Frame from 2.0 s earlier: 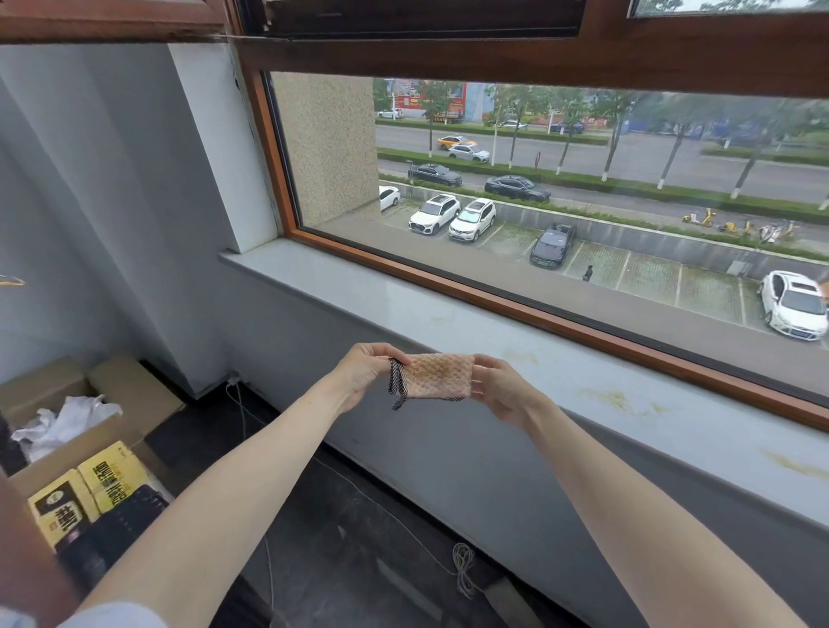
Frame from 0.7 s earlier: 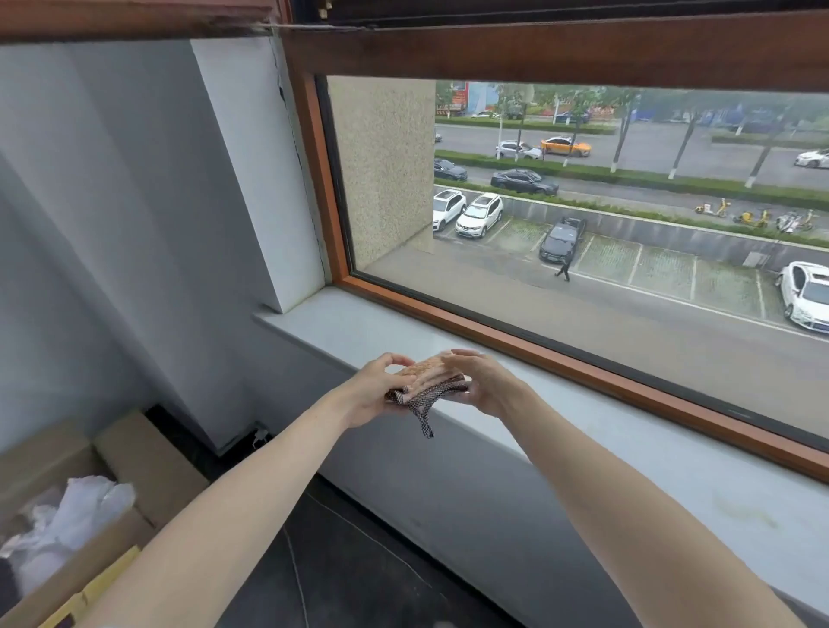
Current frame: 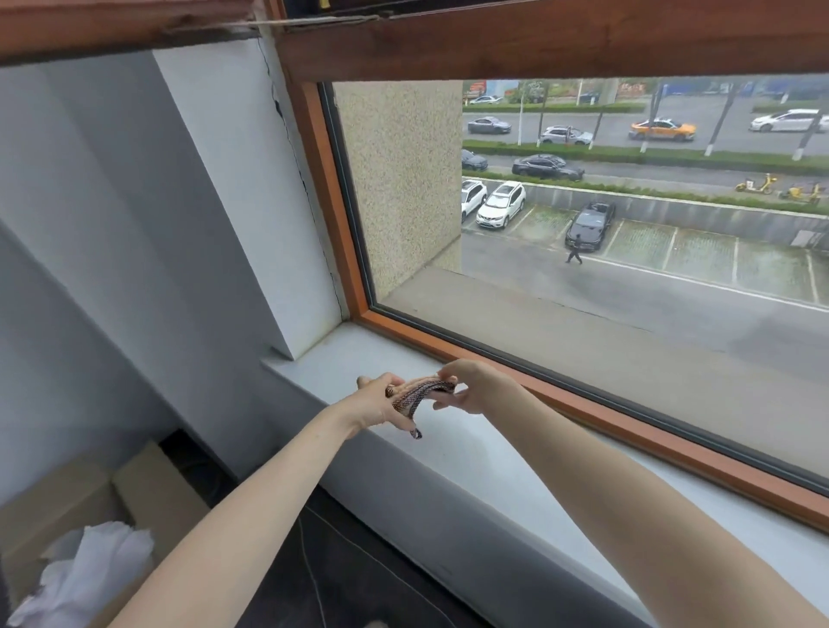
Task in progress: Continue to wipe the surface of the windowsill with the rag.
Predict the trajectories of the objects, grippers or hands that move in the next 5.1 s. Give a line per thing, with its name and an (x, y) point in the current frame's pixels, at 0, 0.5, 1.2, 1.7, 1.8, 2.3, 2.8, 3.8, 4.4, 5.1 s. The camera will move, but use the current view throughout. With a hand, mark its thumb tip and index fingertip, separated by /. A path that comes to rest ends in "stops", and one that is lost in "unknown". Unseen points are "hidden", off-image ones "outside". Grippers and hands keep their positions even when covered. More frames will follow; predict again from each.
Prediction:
peach rag with dark trim: (418, 391) (383, 331) (370, 346) (358, 332) (386, 353) (343, 363) (308, 390) (215, 388) (268, 446) (295, 454)
left hand: (415, 428)/(409, 388) (387, 347)/(386, 331) (348, 378)/(358, 354) (351, 346)/(352, 318) (364, 360)/(383, 339) (328, 383)/(341, 345) (287, 404)/(312, 373) (190, 398)/(211, 381) (231, 454)/(275, 429) (263, 460)/(298, 431)
right hand: (438, 382)/(441, 383) (388, 319)/(392, 321) (418, 341)/(413, 338) (411, 350)/(409, 326) (408, 349)/(407, 322) (408, 361)/(401, 327) (352, 395)/(391, 340) (331, 414)/(374, 350) (314, 433)/(361, 363) (306, 457)/(354, 381)

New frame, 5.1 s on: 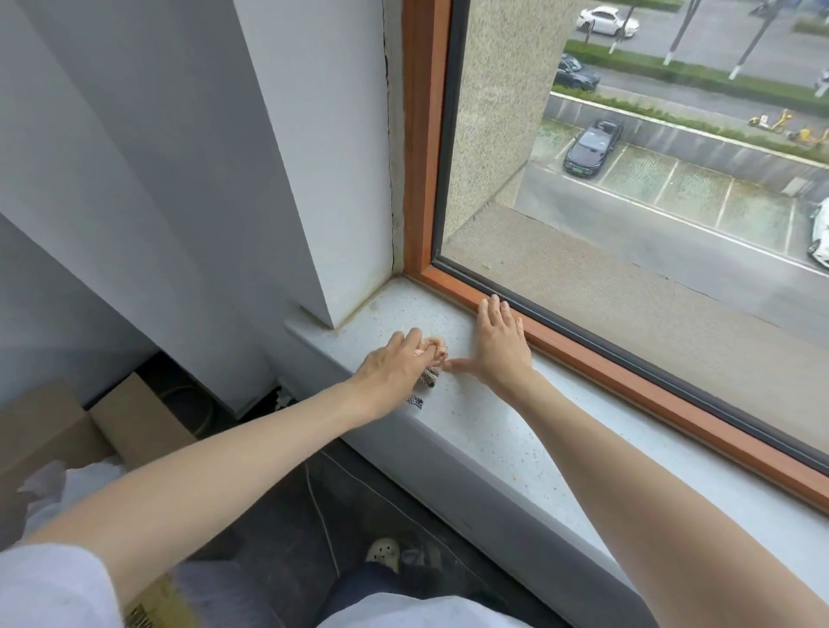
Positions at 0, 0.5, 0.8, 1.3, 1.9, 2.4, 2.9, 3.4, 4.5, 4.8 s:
peach rag with dark trim: (433, 361) (447, 339) (483, 372) (479, 385) (529, 427) (495, 407) (526, 423) (548, 447) (429, 404) (477, 435)
left hand: (401, 365)/(433, 339) (421, 343)/(459, 317) (454, 371)/(491, 347) (446, 380)/(491, 366) (498, 428)/(537, 408) (470, 409)/(497, 386) (507, 426)/(524, 403) (516, 447)/(557, 425) (404, 418)/(437, 378) (440, 436)/(489, 412)
right hand: (440, 364)/(486, 293) (495, 381)/(519, 334) (504, 452)/(538, 373) (517, 454)/(551, 365) (543, 472)/(576, 381) (547, 485)/(577, 392) (547, 495)/(581, 399) (544, 495)/(577, 399) (536, 502)/(572, 401) (536, 501)/(572, 400)

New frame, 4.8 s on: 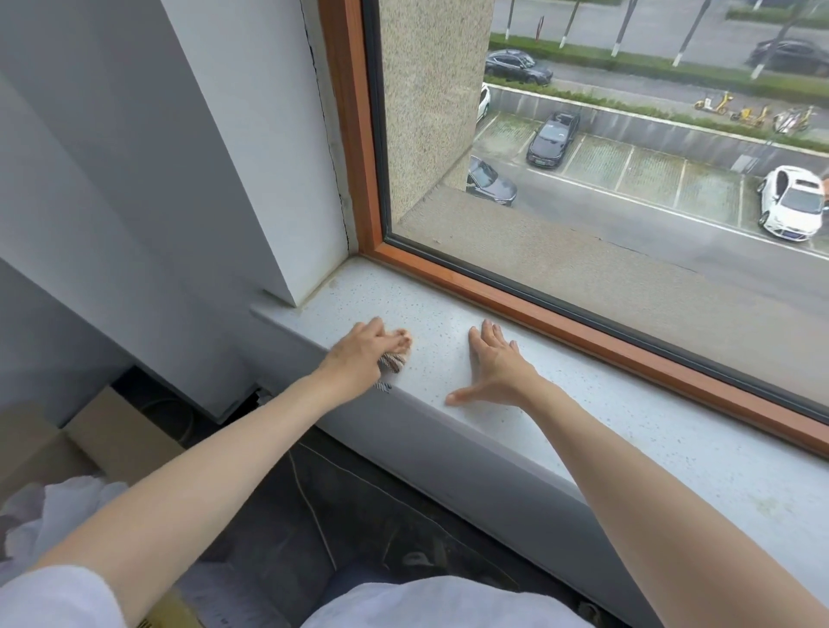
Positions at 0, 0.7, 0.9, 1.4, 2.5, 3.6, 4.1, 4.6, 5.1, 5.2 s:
peach rag with dark trim: (394, 355) (443, 353) (403, 299) (399, 276) (480, 281) (575, 304) (687, 364) (555, 331) (536, 362) (507, 331)
left hand: (360, 358)/(404, 335) (410, 347)/(455, 336) (378, 300)/(411, 275) (384, 278)/(397, 259) (457, 278)/(480, 259) (558, 292)/(570, 280) (658, 368)/(670, 365) (538, 332)/(559, 315) (498, 350)/(549, 348) (472, 329)/(520, 312)
right hand: (443, 400)/(474, 320) (446, 395)/(478, 315) (452, 385)/(482, 307) (457, 390)/(486, 310) (474, 390)/(502, 309) (726, 398)/(710, 354) (706, 391)/(708, 373) (632, 404)/(692, 401) (610, 414)/(715, 363) (608, 411)/(712, 359)

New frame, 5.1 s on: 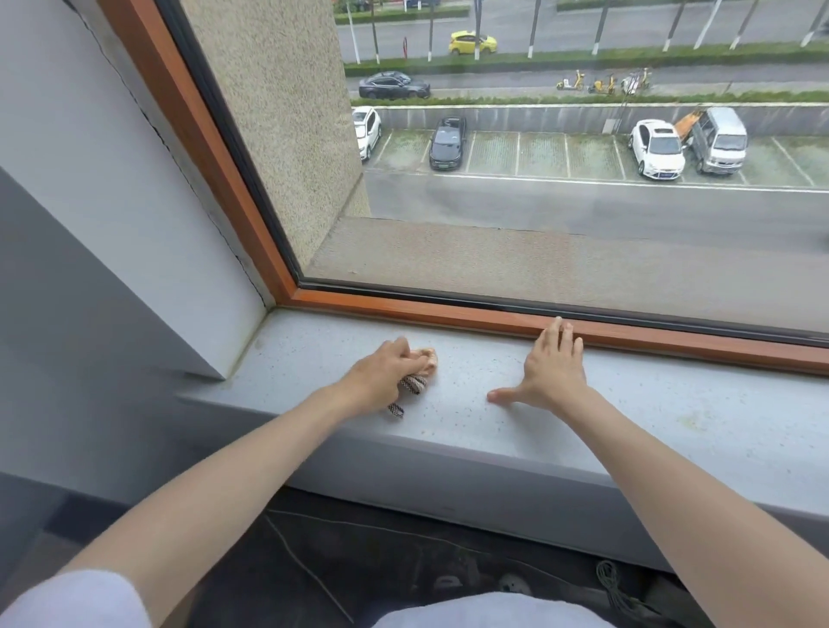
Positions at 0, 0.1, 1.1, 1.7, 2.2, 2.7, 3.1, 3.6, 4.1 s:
peach rag with dark trim: (418, 372) (391, 353) (415, 415) (378, 386) (408, 360) (458, 361) (464, 363) (492, 381) (525, 376)
left hand: (383, 372)/(427, 356) (359, 361)/(398, 333) (382, 413)/(427, 407) (349, 384)/(394, 368) (378, 370)/(404, 341) (431, 364)/(466, 341) (437, 364)/(475, 346) (454, 375)/(501, 369) (490, 370)/(534, 359)
right hand: (485, 396)/(552, 328) (482, 394)/(550, 326) (475, 386)/(545, 318) (475, 387)/(544, 318) (484, 382)/(552, 316) (493, 381)/(558, 313) (498, 380)/(563, 311) (511, 372)/(564, 310) (584, 431)/(607, 352)

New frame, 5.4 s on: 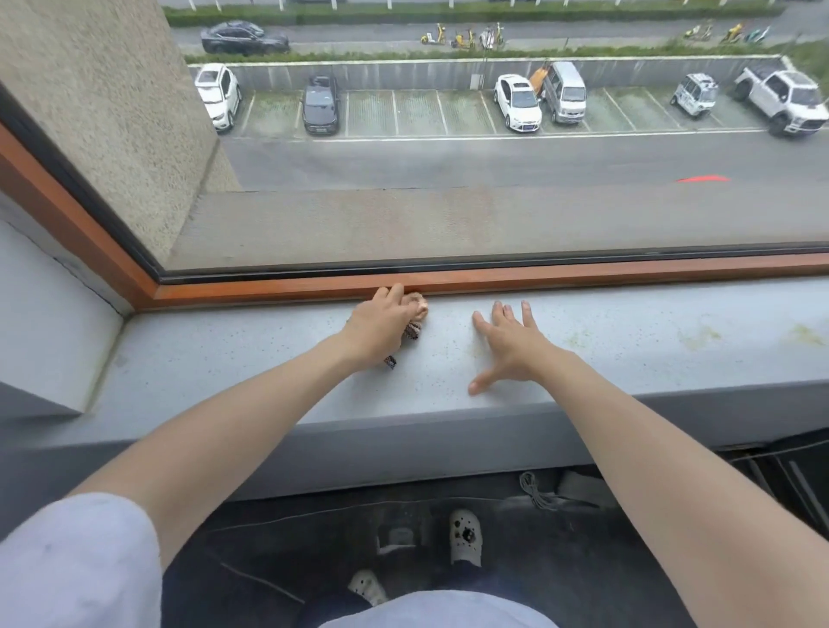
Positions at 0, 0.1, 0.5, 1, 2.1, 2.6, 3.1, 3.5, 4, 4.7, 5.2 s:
peach rag with dark trim: (414, 319) (443, 364) (436, 361) (453, 374) (436, 295) (489, 313) (491, 334) (491, 338) (463, 322) (487, 344) (471, 338)
left hand: (387, 322)/(420, 300) (414, 366)/(448, 351) (406, 365)/(448, 348) (415, 393)/(454, 360) (414, 306)/(434, 276) (457, 324)/(494, 304) (453, 357)/(496, 331) (457, 365)/(494, 334) (439, 337)/(463, 298) (457, 359)/(493, 331) (444, 368)/(476, 332)
right hand: (466, 390)/(477, 309) (468, 389)/(479, 308) (480, 378)/(491, 299) (477, 361)/(491, 287) (507, 332)/(518, 256) (533, 345)/(540, 270) (532, 338)/(540, 265) (526, 345)/(535, 271) (531, 345)/(537, 273) (524, 346)/(533, 273) (529, 338)/(536, 267)

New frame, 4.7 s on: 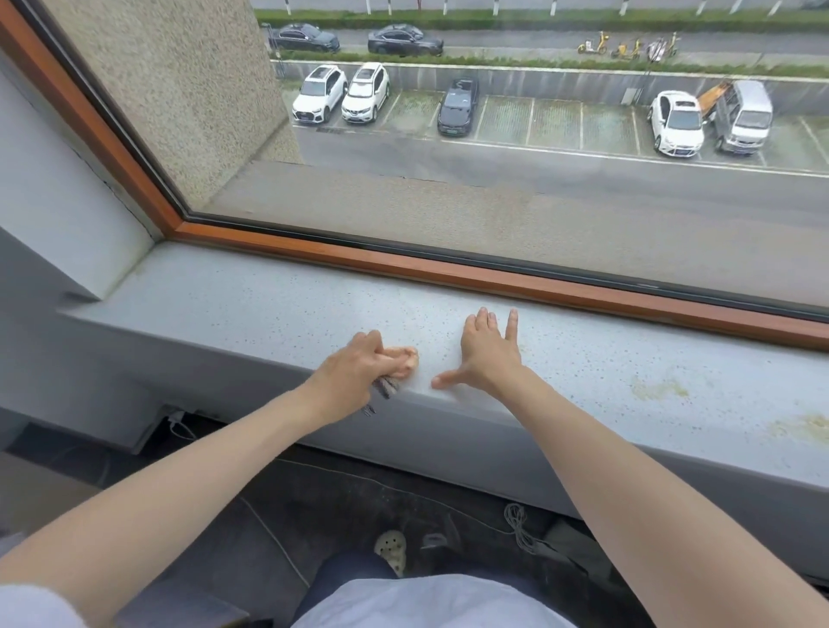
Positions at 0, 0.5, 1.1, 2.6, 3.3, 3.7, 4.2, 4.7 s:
peach rag with dark trim: (395, 370) (383, 359) (402, 354) (389, 276) (388, 269) (410, 274) (399, 304) (395, 294)
left hand: (358, 375)/(407, 359) (344, 381)/(390, 355) (368, 360)/(407, 328) (366, 277)/(397, 261) (361, 267)/(397, 255) (384, 269)/(420, 262) (368, 295)/(410, 298) (371, 283)/(412, 286)
right hand: (430, 383)/(477, 312) (440, 377)/(484, 307) (423, 360)/(468, 294) (397, 337)/(440, 276) (442, 360)/(488, 291) (437, 359)/(481, 290) (427, 358)/(470, 290) (412, 366)/(457, 296)

